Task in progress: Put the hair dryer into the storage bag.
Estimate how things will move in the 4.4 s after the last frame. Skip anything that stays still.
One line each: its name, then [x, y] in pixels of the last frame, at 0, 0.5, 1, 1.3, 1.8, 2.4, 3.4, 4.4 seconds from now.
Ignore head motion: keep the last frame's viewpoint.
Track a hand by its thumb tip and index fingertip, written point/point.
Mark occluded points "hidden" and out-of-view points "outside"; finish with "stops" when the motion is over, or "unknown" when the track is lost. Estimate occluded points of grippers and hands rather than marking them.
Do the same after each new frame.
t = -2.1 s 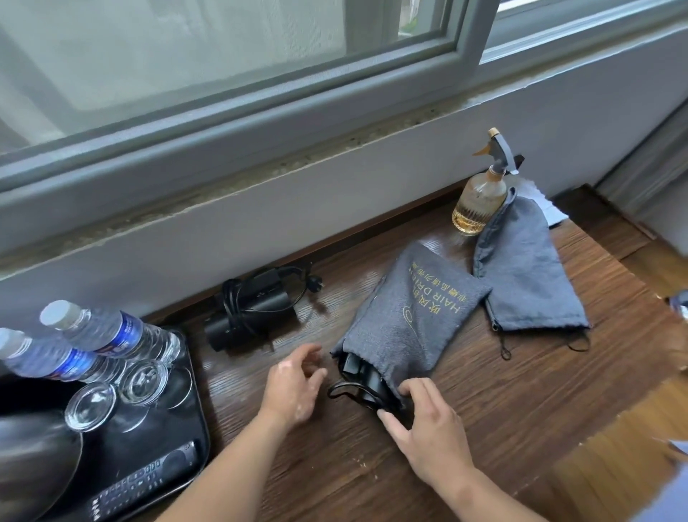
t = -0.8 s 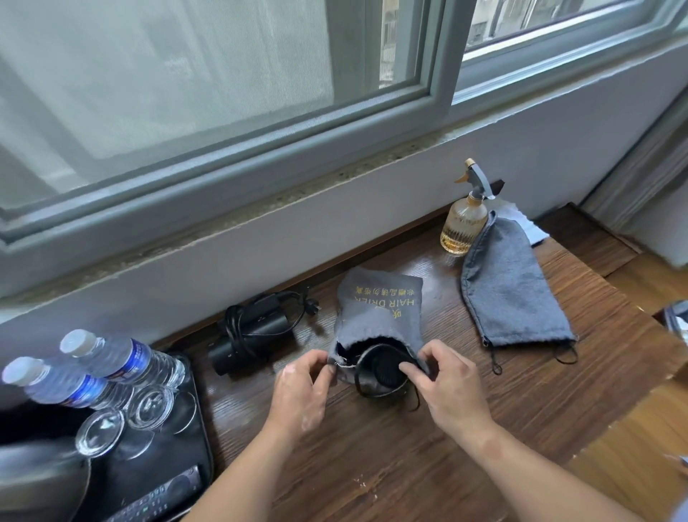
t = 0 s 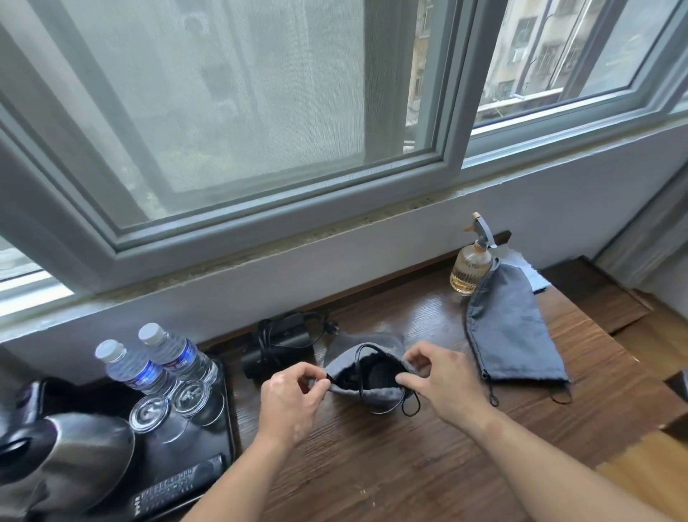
gray drawstring bag with gold lettering: [368, 366] [359, 380] [355, 382] [358, 379] [356, 380] [358, 383] [355, 378] [353, 384]
black hair dryer with looped cord: [371, 371] [363, 359] [352, 357] [356, 354] [354, 352] [357, 356] [354, 343] hidden
left hand: [329, 380]/[328, 383] [312, 370]/[313, 362] [309, 357]/[297, 361] [314, 341]/[317, 347] [304, 333]/[307, 345] [303, 325]/[303, 337] [287, 325]/[293, 329] [263, 345]/[273, 343]
right hand: [397, 379]/[405, 369] [394, 346]/[399, 336] [386, 333]/[391, 332] [395, 332]/[368, 296] [388, 331]/[356, 328] [393, 336]/[345, 321] [405, 341]/[403, 344] [416, 310]/[412, 322]

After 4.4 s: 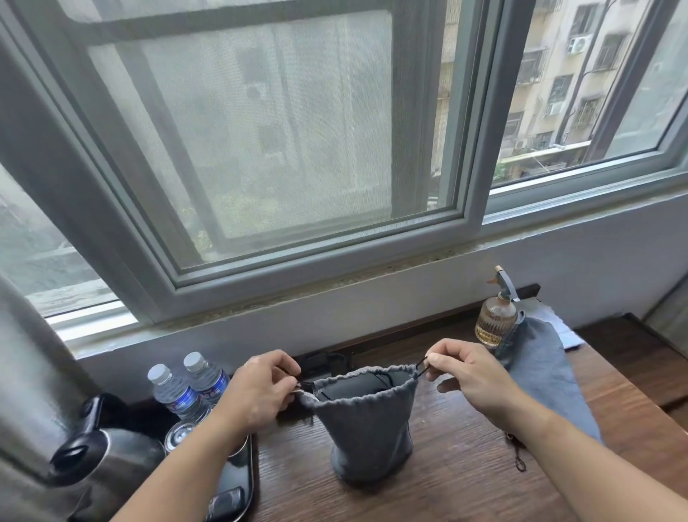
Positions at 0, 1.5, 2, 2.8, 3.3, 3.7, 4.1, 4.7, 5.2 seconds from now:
left hand: [288, 380]/[296, 379] [247, 363]/[238, 356] [249, 374]/[239, 364] [235, 377]/[222, 371] [224, 378]/[215, 373] [224, 380]/[210, 377] [237, 400]/[233, 404] [290, 432]/[286, 443] [331, 464]/[322, 475]
right hand: [429, 358]/[425, 369] [466, 352]/[482, 366] [497, 350]/[504, 352] [486, 357]/[522, 366] [497, 366]/[526, 372] [500, 360]/[547, 380] [484, 380]/[513, 404] [437, 402]/[447, 429] [412, 419]/[412, 373]

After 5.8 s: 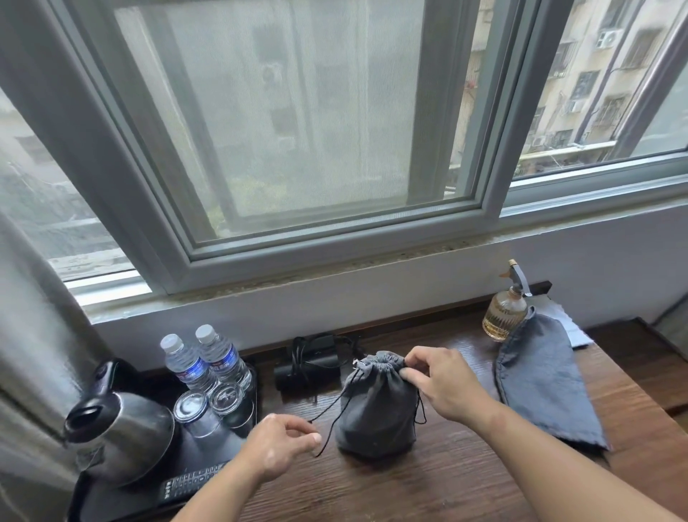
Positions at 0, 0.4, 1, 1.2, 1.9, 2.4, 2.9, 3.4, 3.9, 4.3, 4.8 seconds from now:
gray drawstring bag with gold lettering: [378, 408] [384, 411] [384, 407] [388, 407] [395, 406] [400, 408] [406, 413] [411, 432] [413, 438] [406, 436] [400, 424]
left hand: [324, 440]/[317, 444] [375, 386]/[368, 373] [365, 391]/[365, 379] [392, 402]/[368, 365] [402, 378]/[404, 368] [424, 401]/[421, 382] [405, 389]/[416, 386] [428, 409]/[418, 413] [423, 417]/[408, 424] [413, 412]/[410, 412] [396, 385]/[397, 383]
right hand: [400, 372]/[408, 378] [403, 377]/[405, 377] [409, 368]/[413, 378] [409, 373]/[410, 380] [420, 379]/[420, 381] [424, 384]/[428, 394] [420, 387]/[429, 393] [411, 400]/[412, 390] [403, 392]/[401, 389] [406, 385]/[407, 388] [414, 394]/[407, 377]

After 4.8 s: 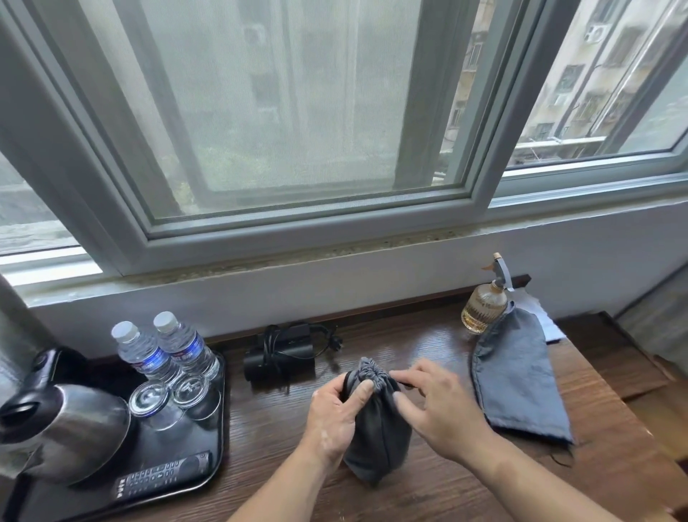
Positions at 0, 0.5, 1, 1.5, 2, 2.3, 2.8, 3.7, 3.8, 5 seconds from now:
gray drawstring bag with gold lettering: [376, 425] [383, 425] [394, 426] [400, 429] [398, 432] [397, 430] [393, 421] [396, 428] [397, 428] [391, 434]
left hand: [374, 385]/[375, 381] [385, 378]/[382, 389] [386, 385]/[394, 399] [413, 400]/[418, 403] [409, 404]/[410, 409] [410, 398]/[414, 402] [412, 389]/[411, 385] [402, 392]/[406, 390] [401, 393]/[406, 391] [390, 404]/[384, 398]
right hand: [393, 394]/[386, 376] [385, 393]/[391, 393] [399, 379]/[405, 385] [410, 390]/[408, 399] [411, 392]/[412, 394] [407, 382]/[406, 384] [411, 399]/[410, 383] [413, 408]/[416, 405] [418, 403]/[416, 400] [396, 413]/[392, 411]

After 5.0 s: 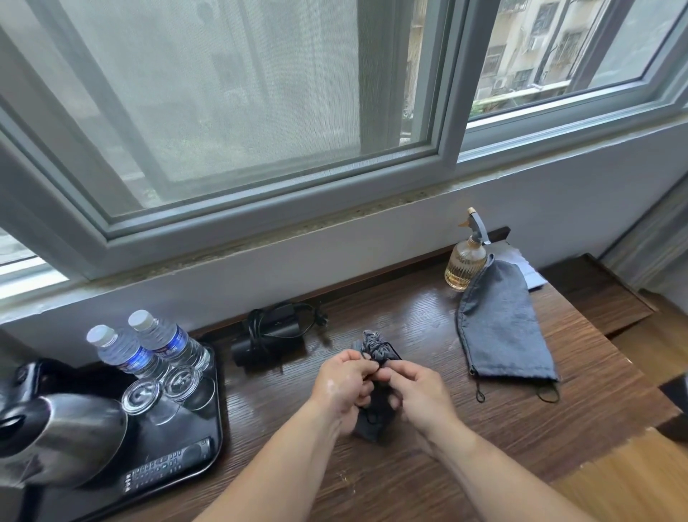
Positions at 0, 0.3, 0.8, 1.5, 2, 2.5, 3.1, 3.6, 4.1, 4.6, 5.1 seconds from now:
left hand: [373, 369]/[366, 363] [372, 368]/[369, 369] [369, 368]/[366, 377] [368, 367]/[367, 379] [384, 373]/[382, 382] [371, 364]/[368, 381] [372, 362]/[367, 383] [376, 366]/[374, 382] [360, 366]/[353, 373] [364, 373]/[358, 383] [355, 369]/[351, 380]
right hand: [379, 376]/[375, 375] [376, 375]/[371, 373] [372, 371]/[371, 369] [374, 372]/[373, 384] [382, 375]/[390, 382] [375, 376]/[376, 378] [382, 381]/[383, 380] [375, 373]/[374, 376] [404, 376]/[404, 383] [416, 372]/[416, 378] [428, 370]/[425, 378]

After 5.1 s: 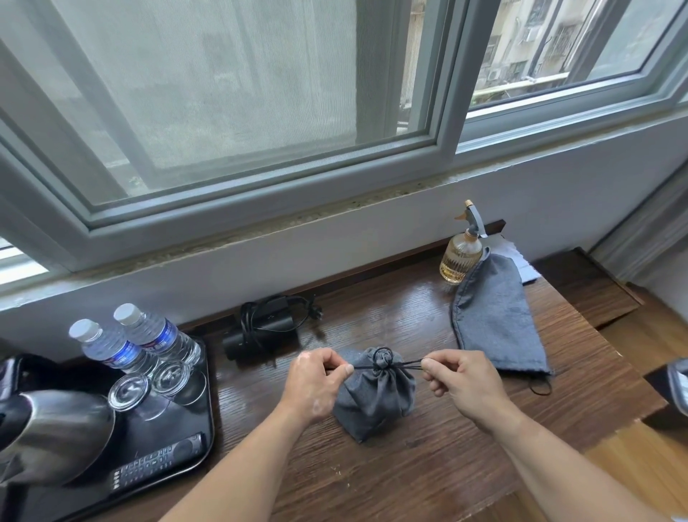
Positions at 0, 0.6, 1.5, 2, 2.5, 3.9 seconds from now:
gray drawstring bag with gold lettering: [373, 397] [370, 394] [322, 387] [292, 374] [282, 377] [270, 419]
left hand: [351, 364]/[347, 375] [361, 390]/[360, 395] [345, 439]/[312, 383] [309, 426]/[292, 395] [281, 402]/[271, 376] [254, 449]/[235, 437]
right hand: [425, 365]/[422, 373] [387, 412]/[390, 378] [323, 382]/[328, 375] [319, 377]/[309, 351] [320, 403]/[311, 361] [306, 315]/[321, 320]

